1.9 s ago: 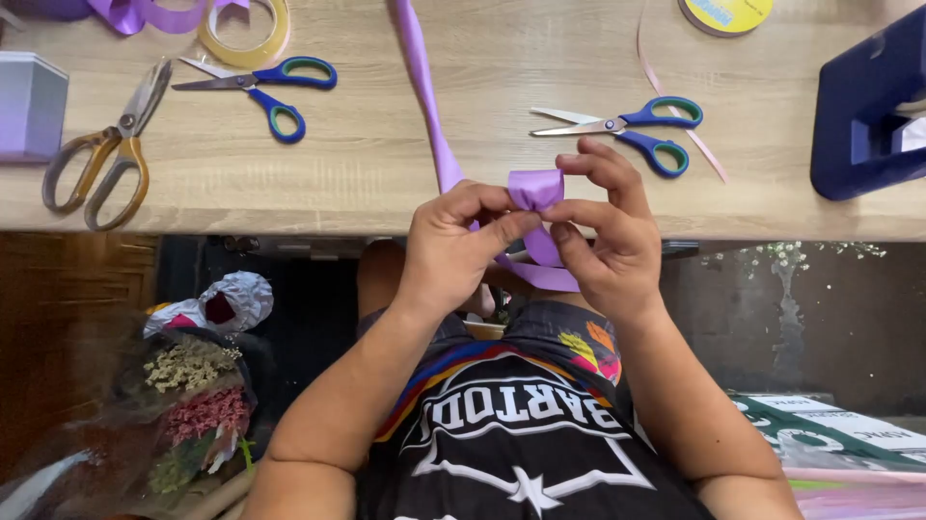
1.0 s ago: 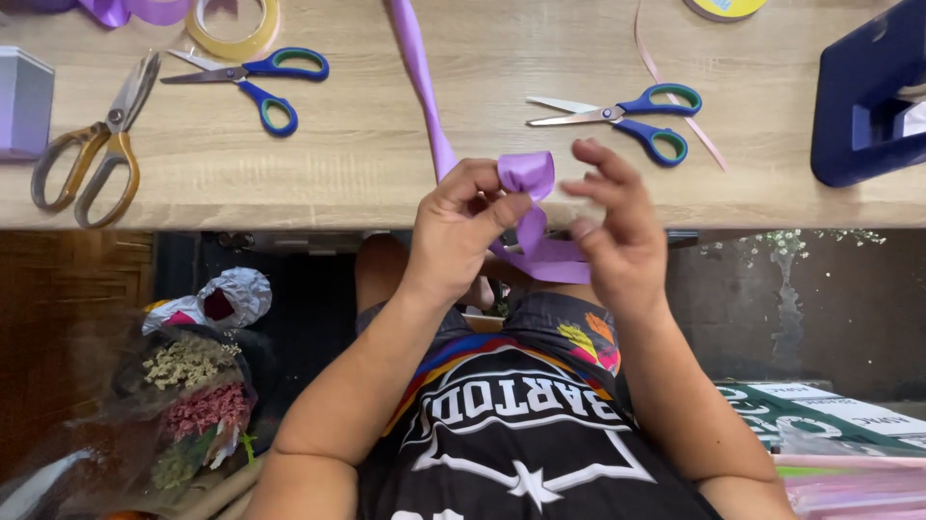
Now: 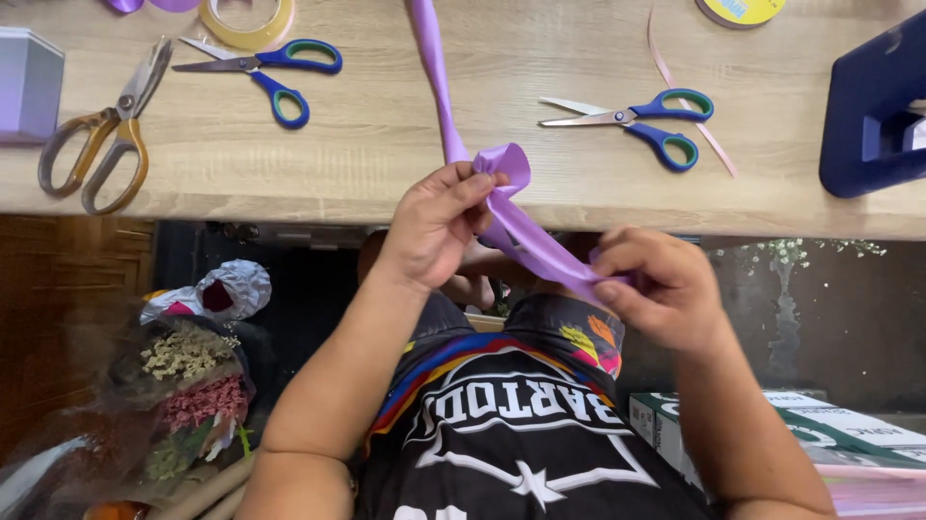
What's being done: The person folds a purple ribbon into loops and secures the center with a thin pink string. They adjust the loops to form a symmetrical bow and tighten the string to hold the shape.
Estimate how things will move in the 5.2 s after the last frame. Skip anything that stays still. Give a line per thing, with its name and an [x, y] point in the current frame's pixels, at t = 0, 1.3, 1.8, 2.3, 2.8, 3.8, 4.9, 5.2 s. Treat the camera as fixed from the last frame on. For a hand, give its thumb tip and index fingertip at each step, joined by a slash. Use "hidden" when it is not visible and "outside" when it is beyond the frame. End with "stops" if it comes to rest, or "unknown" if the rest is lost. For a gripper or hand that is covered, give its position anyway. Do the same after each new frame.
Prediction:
purple satin ribbon: [501, 194] [544, 231] [541, 230] [543, 219] [551, 221] [549, 215] [564, 222] [560, 222]
left hand: [487, 180]/[489, 178] [551, 236]/[543, 232] [530, 227]/[524, 232] [533, 216]/[526, 217] [543, 217]/[533, 216] [544, 219]/[535, 222] [560, 237]/[551, 238] [561, 238]/[557, 236]
right hand: [587, 288]/[592, 276] [562, 232]/[554, 239] [554, 238]/[585, 218] [544, 246]/[583, 226] [581, 240]/[572, 226] [563, 221]/[574, 221] [567, 233]/[575, 226] [572, 236]/[587, 232]

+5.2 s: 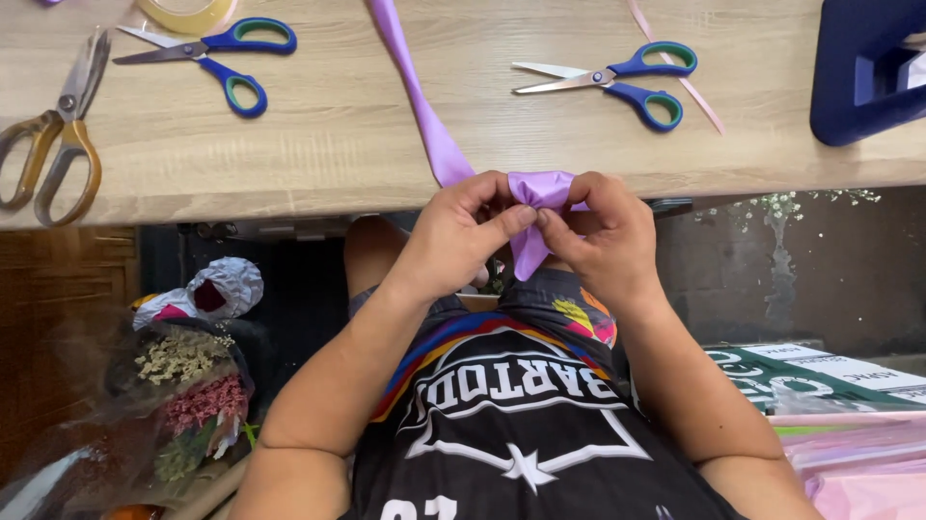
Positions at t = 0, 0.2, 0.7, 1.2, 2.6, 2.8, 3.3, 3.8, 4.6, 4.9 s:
purple satin ribbon: [537, 198] [538, 200] [544, 202] [543, 201] [532, 186] [531, 182] [523, 178] [523, 187] [523, 178] [525, 215]
left hand: [537, 215]/[533, 214] [533, 201]/[531, 207] [538, 209]/[530, 213] [538, 200]/[538, 207] [529, 194]/[521, 195] [530, 196]/[522, 196] [514, 182]/[510, 181] [524, 205]/[512, 203] [518, 190]/[507, 187] [521, 219]/[520, 215]
right hand: [551, 211]/[567, 206] [548, 215]/[553, 208] [544, 221]/[556, 214] [546, 222]/[552, 214] [540, 196]/[553, 196] [543, 196]/[551, 195] [554, 230]/[532, 191] [559, 222]/[528, 202] [567, 232]/[537, 185] [568, 200]/[546, 160]

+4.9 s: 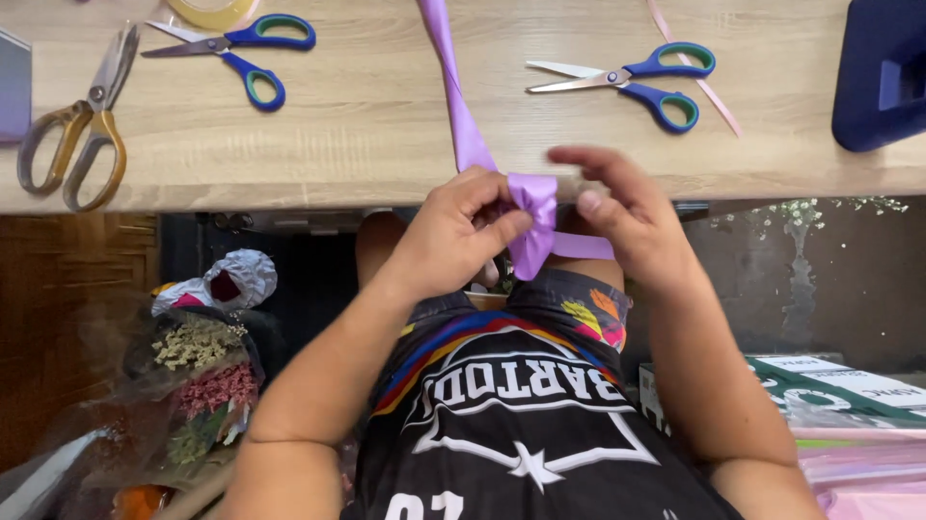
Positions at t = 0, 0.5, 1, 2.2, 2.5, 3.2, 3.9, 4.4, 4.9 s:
purple satin ribbon: [534, 211] [502, 196] [523, 260] [504, 170] [505, 171] [511, 174] [519, 183] stops
left hand: [530, 214]/[529, 210] [498, 202]/[488, 198] [513, 273]/[514, 275] [494, 177]/[483, 187] [498, 179]/[489, 188] [502, 183]/[488, 190] [513, 202]/[502, 198] [511, 191]/[499, 193] [518, 198]/[513, 201]
right hand: [578, 197]/[557, 157] [504, 246]/[525, 239] [584, 190]/[606, 196] [511, 182]/[527, 175] [510, 185]/[520, 177] [519, 189]/[526, 188] [521, 197]/[547, 179] [533, 198]/[544, 185] [533, 207]/[545, 191]

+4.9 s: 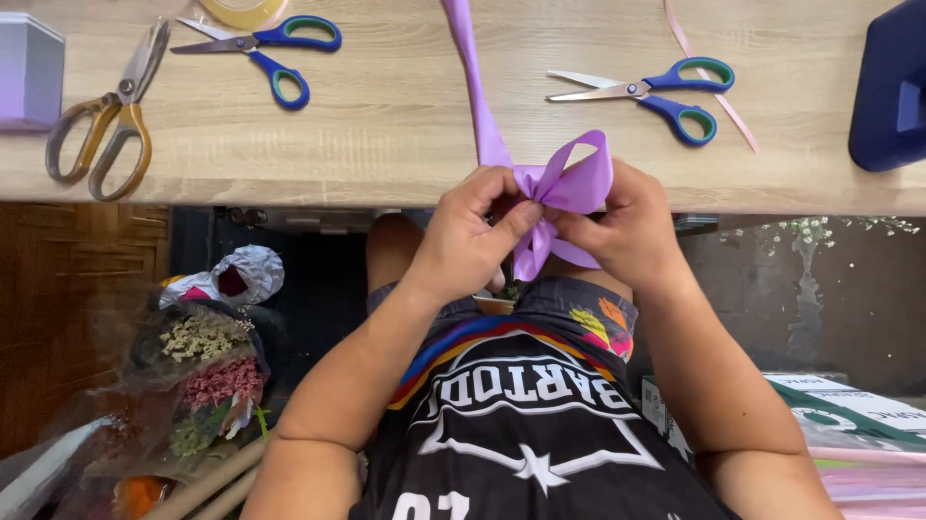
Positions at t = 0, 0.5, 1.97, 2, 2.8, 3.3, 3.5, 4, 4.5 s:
purple satin ribbon: [544, 196] [549, 188] [519, 170] [519, 170] [542, 190] [555, 210] [546, 208] [537, 202] [516, 186]
left hand: [542, 205]/[536, 207] [545, 202]/[534, 208] [504, 179]/[511, 184] [504, 179]/[512, 185] [533, 194]/[524, 198] [548, 218]/[539, 216] [539, 209]/[525, 206] [534, 216]/[524, 224] [507, 188]/[509, 182]
right hand: [552, 215]/[564, 199] [552, 201]/[567, 193] [546, 231]/[530, 190] [547, 230]/[531, 191] [560, 240]/[549, 198] [622, 161]/[585, 130] [588, 207]/[569, 168] [600, 134]/[550, 94] [573, 198]/[554, 162]

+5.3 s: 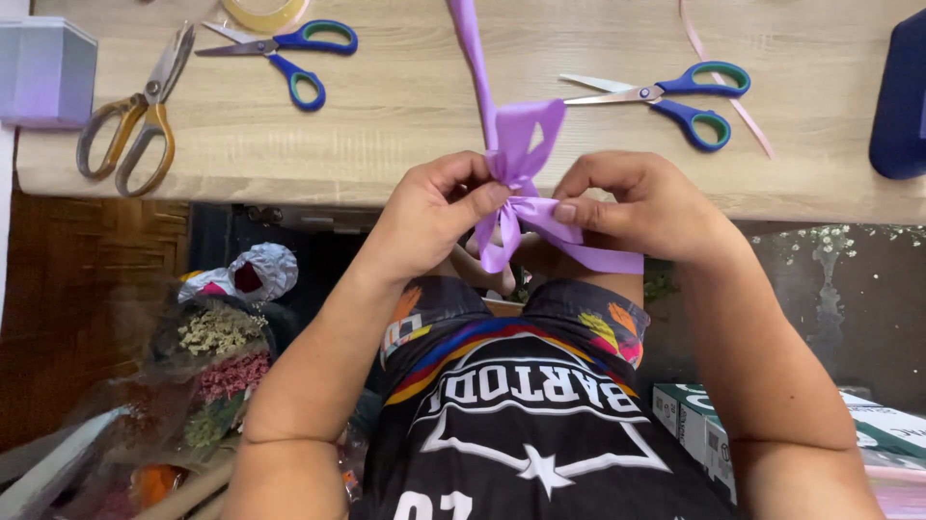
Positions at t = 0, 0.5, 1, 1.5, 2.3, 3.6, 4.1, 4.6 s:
purple satin ribbon: [515, 192] [481, 158] [430, 180] [551, 196] [551, 198] [575, 179] [554, 167] [564, 178]
left hand: [515, 193]/[508, 201] [473, 159]/[481, 151] [414, 174]/[434, 146] [537, 196]/[549, 186] [554, 189]/[549, 201] [572, 171]/[564, 180] [550, 156]/[540, 169] [559, 180]/[553, 190]
right hand: [556, 217]/[556, 208] [590, 246]/[584, 238] [780, 283]/[737, 305] [585, 194]/[598, 180] [595, 181]/[604, 171] [608, 211]/[592, 189] [603, 191]/[591, 178] [580, 177]/[584, 175]

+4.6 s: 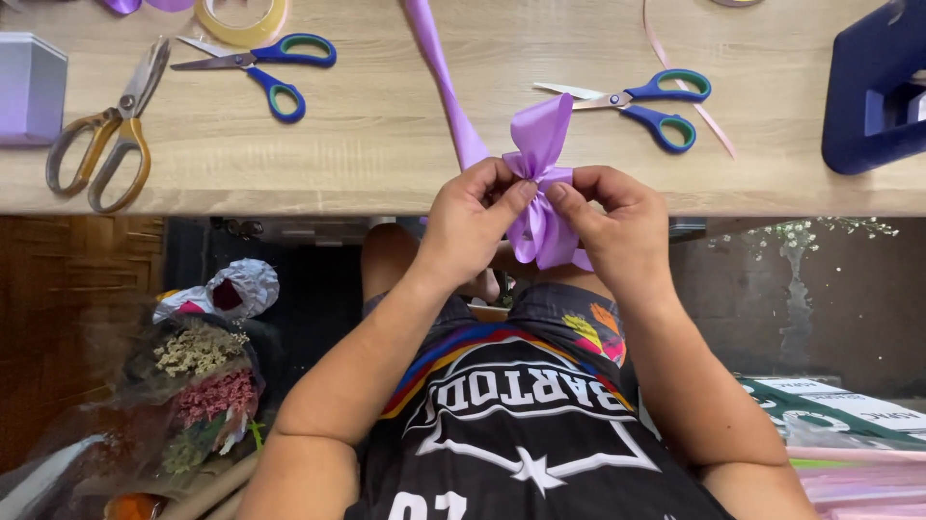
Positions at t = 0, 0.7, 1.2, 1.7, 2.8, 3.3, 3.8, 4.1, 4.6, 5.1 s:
purple satin ribbon: [541, 182] [534, 174] [548, 176] [553, 183] [553, 178] [548, 177] [528, 168] [535, 176] [538, 184] [543, 182]
left hand: [536, 184]/[532, 194] [526, 179]/[521, 189] [538, 173]/[534, 177] [549, 191]/[541, 190] [549, 183]/[548, 190] [544, 186]/[536, 198] [522, 175]/[513, 180] [527, 182]/[526, 185] [542, 192]/[527, 197] [541, 179]/[534, 177]
right hand: [556, 181]/[560, 179] [540, 189]/[546, 186] [572, 174]/[571, 167] [555, 193]/[577, 186] [556, 183]/[570, 182] [556, 180]/[564, 187] [551, 224]/[540, 181] [568, 221]/[542, 187] [576, 227]/[545, 195] [595, 219]/[576, 165]

